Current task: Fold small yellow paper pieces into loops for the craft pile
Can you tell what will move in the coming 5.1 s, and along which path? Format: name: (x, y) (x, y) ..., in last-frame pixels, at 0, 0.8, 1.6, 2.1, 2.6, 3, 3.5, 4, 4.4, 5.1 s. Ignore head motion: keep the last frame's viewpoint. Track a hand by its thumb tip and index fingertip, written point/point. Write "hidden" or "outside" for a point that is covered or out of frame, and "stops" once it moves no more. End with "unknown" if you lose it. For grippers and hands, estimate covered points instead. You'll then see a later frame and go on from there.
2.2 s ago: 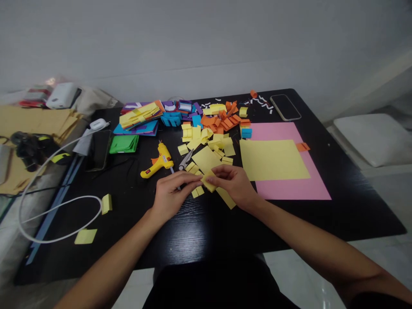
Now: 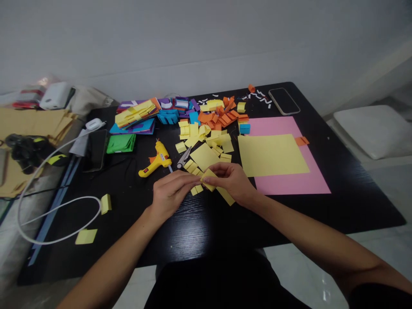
small yellow paper piece: (208, 179) (208, 179) (205, 180) (202, 178) stops
left hand: (197, 183)/(203, 180) (196, 183)/(203, 181) (199, 180)/(199, 183) (196, 178)/(197, 180) (193, 175)/(195, 179) (191, 173)/(193, 176) (190, 173)/(193, 176) (198, 177)/(201, 178) (197, 176)/(199, 179) (196, 172)/(192, 185)

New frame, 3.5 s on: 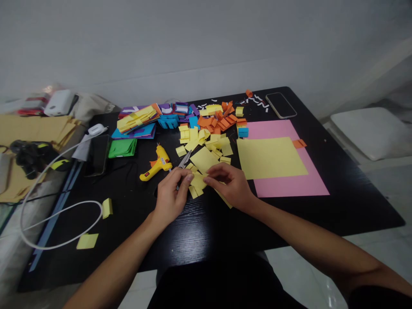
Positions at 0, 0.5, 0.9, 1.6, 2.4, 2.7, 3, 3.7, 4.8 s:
left hand: (191, 176)/(193, 179) (198, 180)/(201, 181) (197, 179)/(199, 182) (197, 175)/(193, 188) (201, 175)/(196, 190) (199, 175)/(194, 191) (197, 175)/(192, 189) (197, 177)/(193, 189) (198, 182)/(196, 187)
right hand: (202, 180)/(207, 175) (203, 180)/(203, 180) (202, 179)/(203, 181) (201, 180)/(203, 180) (208, 181)/(205, 173) (208, 179)/(207, 171) (207, 174)/(207, 178) (207, 172)/(206, 181) (204, 177)/(207, 179)

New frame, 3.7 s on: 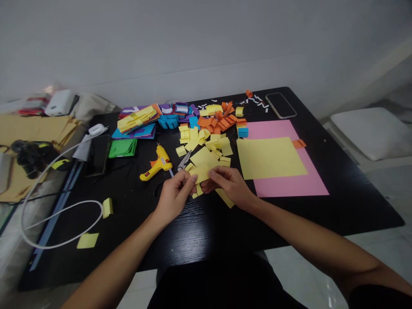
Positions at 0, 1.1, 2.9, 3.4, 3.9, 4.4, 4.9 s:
small yellow paper piece: (201, 173) (202, 183) (193, 186) (194, 187) (200, 191) stops

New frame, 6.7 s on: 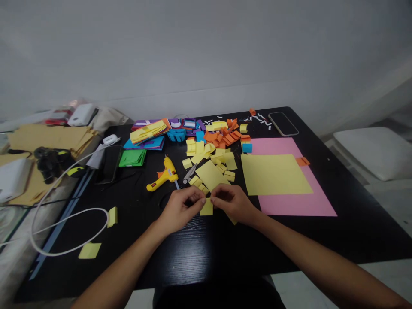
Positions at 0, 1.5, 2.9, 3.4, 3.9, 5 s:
small yellow paper piece: (207, 206) (204, 204) (207, 196) (208, 198) stops
left hand: (205, 198)/(203, 203) (202, 196)/(200, 201) (204, 194)/(203, 189) (206, 196)/(207, 194) (205, 194)/(206, 191) (203, 196)/(206, 194)
right hand: (210, 199)/(212, 200) (210, 197)/(212, 200) (206, 204)/(204, 189) (214, 196)/(209, 194) (211, 198)/(206, 195) (209, 201)/(209, 193)

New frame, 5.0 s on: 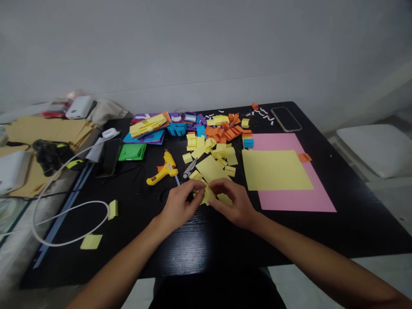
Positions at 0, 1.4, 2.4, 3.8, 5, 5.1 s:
right hand: (209, 196)/(209, 188) (210, 192)/(206, 190) (206, 205)/(206, 189) (209, 198)/(205, 183) stops

